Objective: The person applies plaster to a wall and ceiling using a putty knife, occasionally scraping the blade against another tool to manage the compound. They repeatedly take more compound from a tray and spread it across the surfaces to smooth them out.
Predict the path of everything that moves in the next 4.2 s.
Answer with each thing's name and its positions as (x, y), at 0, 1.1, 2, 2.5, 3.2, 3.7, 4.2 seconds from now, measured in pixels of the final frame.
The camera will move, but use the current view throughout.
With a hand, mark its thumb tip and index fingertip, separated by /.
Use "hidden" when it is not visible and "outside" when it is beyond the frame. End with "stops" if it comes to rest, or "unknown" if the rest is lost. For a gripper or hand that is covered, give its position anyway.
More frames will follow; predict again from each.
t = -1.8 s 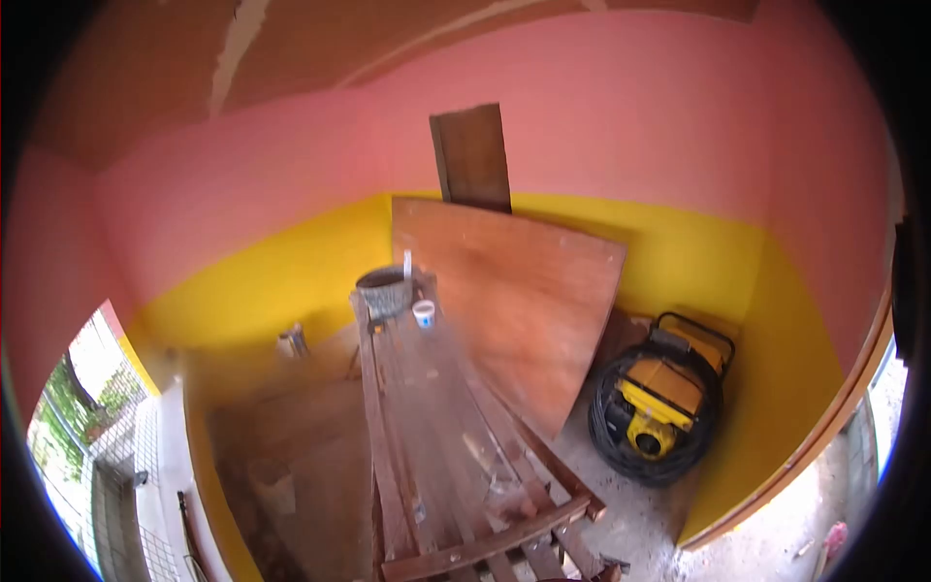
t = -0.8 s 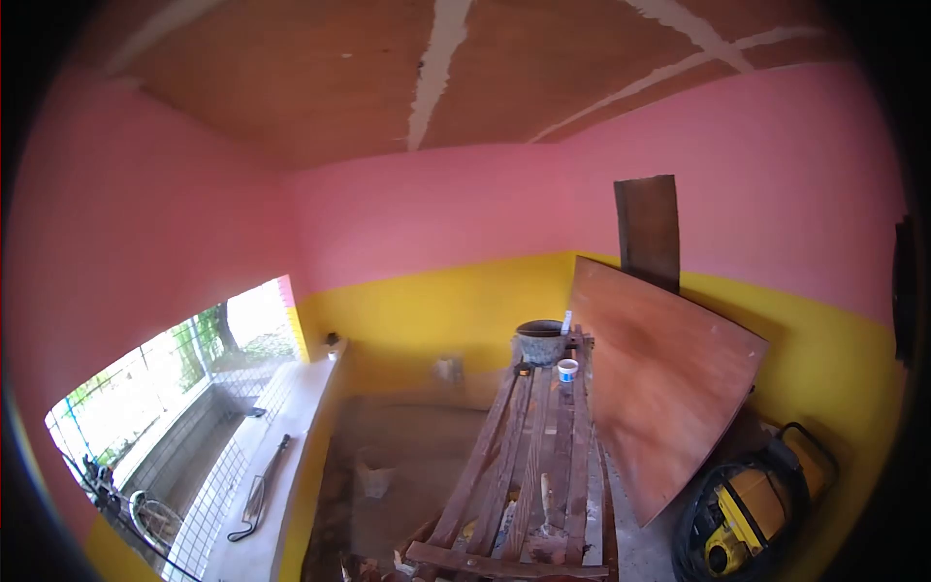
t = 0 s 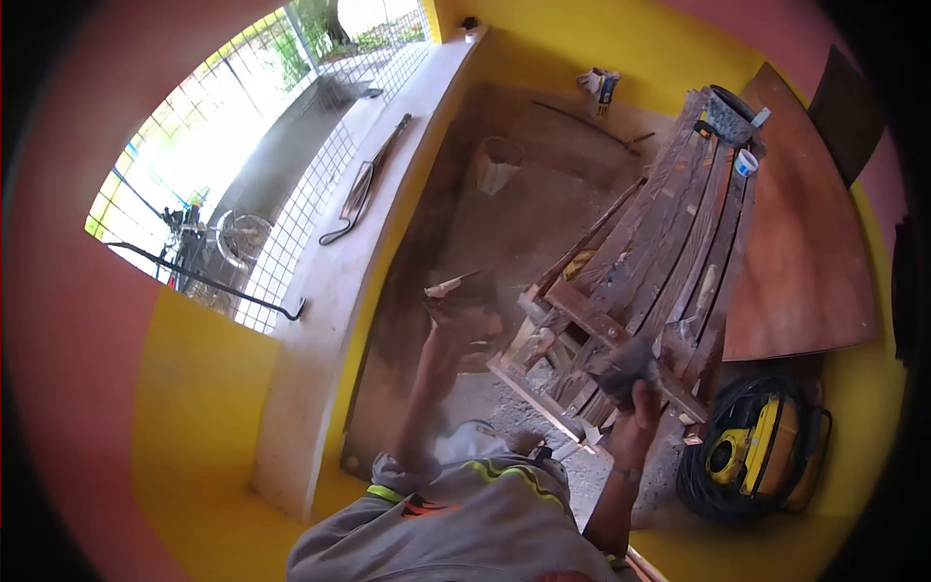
wide metal putty blade: (461, 295) (337, 324) (352, 267) (365, 258) (412, 299) (432, 333) (426, 311)
metal putty scraper: (628, 370) (351, 263) (372, 246) (410, 271) (470, 315) (479, 345) (476, 333)
square plaster tray: (532, 349) (532, 349) (532, 349) (532, 349) (532, 349) (457, 333) (461, 299)
left hand: (462, 333)/(470, 318) (319, 335)/(319, 334) (327, 273)/(334, 277) (346, 258)/(356, 267) (403, 295)/(410, 299) (427, 334)/(429, 334) (417, 311)/(417, 314)
right hand: (643, 385)/(643, 365) (361, 262)/(360, 258) (387, 250)/(379, 248) (424, 258)/(419, 256) (474, 316)/(478, 314) (484, 345)/(485, 341) (484, 334)/(485, 332)

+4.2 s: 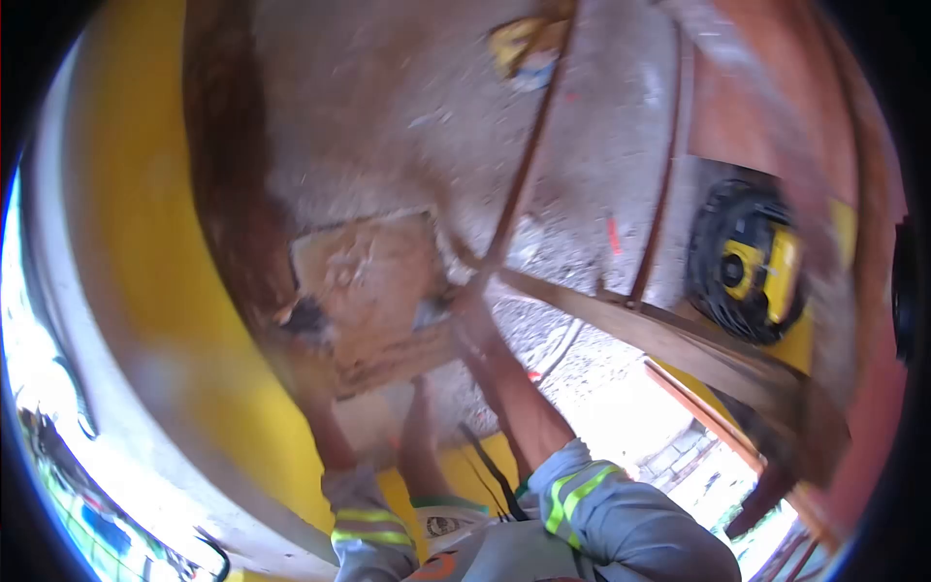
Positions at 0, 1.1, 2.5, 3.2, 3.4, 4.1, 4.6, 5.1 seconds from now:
wide metal putty blade: (303, 319) hidden hidden (815, 410) (764, 452) (807, 378) (841, 362) (780, 299)
metal putty scraper: (432, 311) outside hidden hidden hidden (333, 564) outside (667, 556)
square plaster tray: (372, 300) outside hidden (876, 179) stops
right hand: (451, 306)/(446, 293) outside/(720, 581) (582, 537)/(597, 519) outside/(401, 581) (366, 549)/(372, 559) (311, 569)/(315, 561) outside (670, 555)/(658, 551)

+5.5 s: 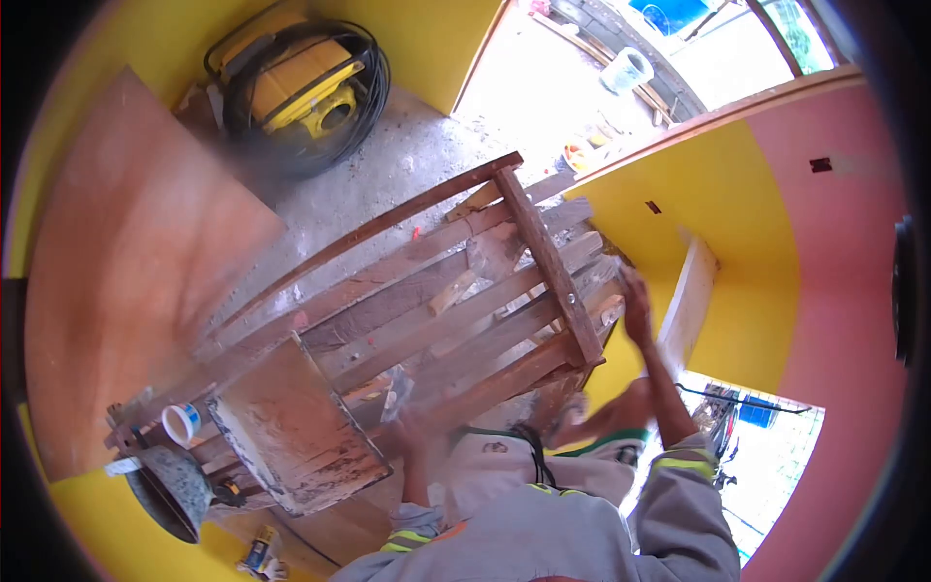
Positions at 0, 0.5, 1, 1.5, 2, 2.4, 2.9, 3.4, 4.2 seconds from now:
wide metal putty blade: (397, 396) (391, 387) (388, 385) (387, 391) (283, 386) (127, 570) outside outside outside
metal putty scraper: (617, 265) (656, 194) (457, 151) (468, 155) (455, 152) (223, 310) (235, 385) (242, 396) (278, 384)
left hand: (401, 409)/(410, 410) (397, 407)/(402, 413) (399, 404)/(410, 407) (400, 402)/(396, 410) (329, 431)/(305, 423) outside outside outside outside
right hand: (630, 289)/(622, 270) (661, 206)/(658, 197) (470, 165)/(453, 145) (472, 164)/(461, 147) (464, 161)/(453, 153) (233, 310)/(219, 311) (258, 401)/(258, 390) (254, 405)/(250, 396) (286, 390)/(275, 381)

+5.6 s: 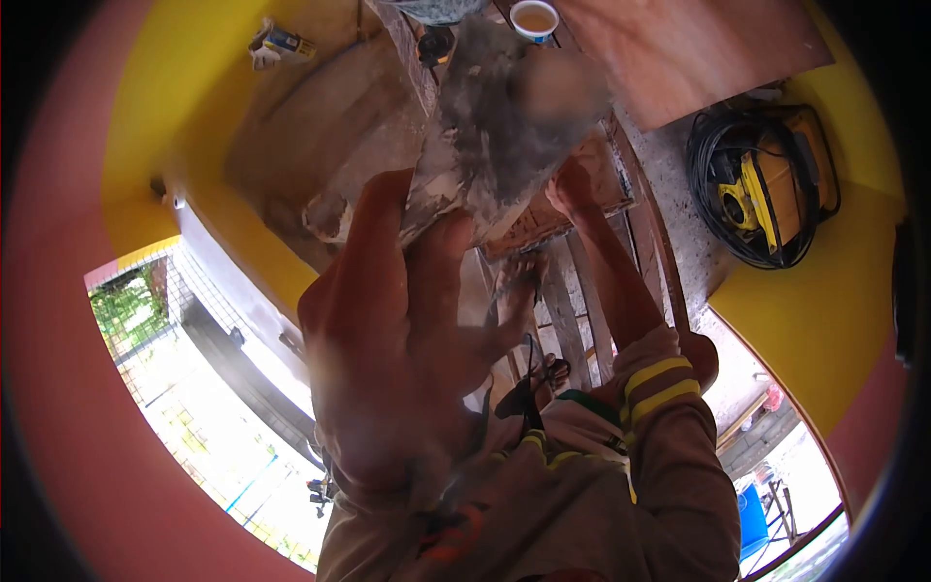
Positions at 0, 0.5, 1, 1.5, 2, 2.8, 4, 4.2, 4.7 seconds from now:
wide metal putty blade: (502, 124) (438, 80) (660, 137) (782, 237) hidden hidden hidden hidden hidden
metal putty scraper: hidden (615, 152) (834, 165) (770, 193) hidden outside outside (311, 576) outside
left hand: (457, 237)/(415, 159) (405, 137)/(365, 97) (593, 158)/(574, 73) (751, 199)/(744, 130) unknown
right hand: (547, 177)/(552, 172) (639, 159)/(628, 146) (836, 269)/(852, 236) (769, 220)/(772, 199) unknown

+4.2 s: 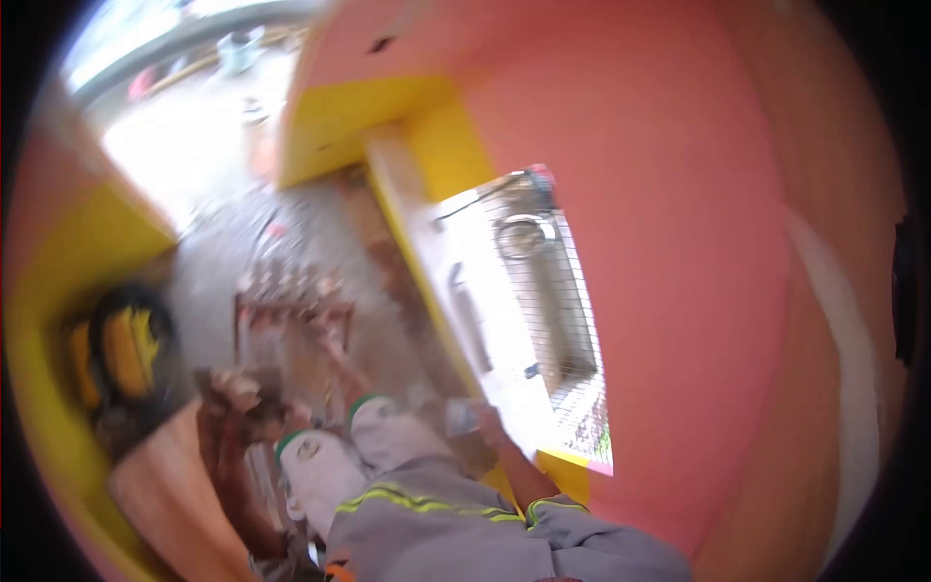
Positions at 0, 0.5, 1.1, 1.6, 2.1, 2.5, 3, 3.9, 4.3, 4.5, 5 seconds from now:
wide metal putty blade: (240, 399) (268, 327) (309, 324) (312, 338) (306, 361) (279, 374) (281, 376) (355, 422) (384, 423) (424, 455) (391, 466)
metal putty scraper: (463, 418) (483, 427) (473, 480) (714, 382) (838, 341) (847, 345) (853, 428) (634, 433) (587, 440) (511, 468) (433, 411)
left hand: (230, 413)/(224, 388) (252, 355)/(250, 331) (294, 340)/(296, 334) (311, 355)/(309, 342) (287, 387)/(282, 365) (270, 398)/(264, 372) (263, 405)/(255, 371) (318, 445)/(316, 407) (349, 450)/(350, 411) (361, 462)/(368, 438) (328, 477)/(330, 448)
right hand: (474, 419)/(471, 409) (495, 419)/(493, 419) (484, 475)/(482, 471) (713, 406)/(723, 391) (872, 351)/(878, 339) (869, 366)/(877, 353) unknown

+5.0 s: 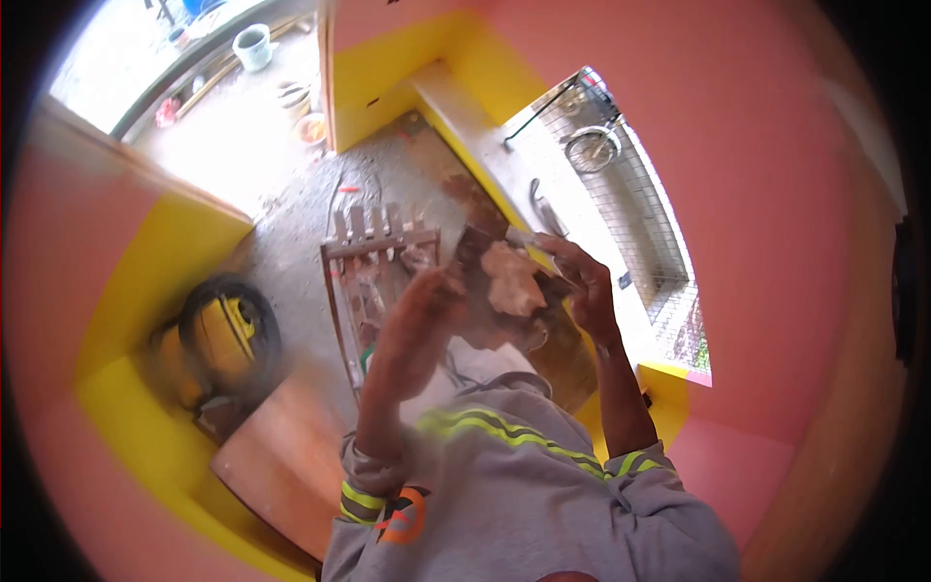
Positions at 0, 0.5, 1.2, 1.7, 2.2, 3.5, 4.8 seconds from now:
wide metal putty blade: (503, 285) (258, 355) (549, 234) (526, 230) (536, 244) (291, 99) (140, 167)
metal putty scraper: (535, 247) (520, 283) (604, 225) (595, 235) (584, 246) hidden hidden
left hand: (439, 311)/(440, 276) (261, 380)/(254, 362) (536, 231)/(529, 229) (519, 214)/(504, 220) (529, 222)/(522, 240) (295, 112)/(297, 117) (139, 263)/(145, 173)
right hand: (559, 267)/(546, 250) (541, 287)/(537, 273) (621, 255)/(622, 232) (568, 270)/(564, 253) (590, 280)/(592, 259) unknown

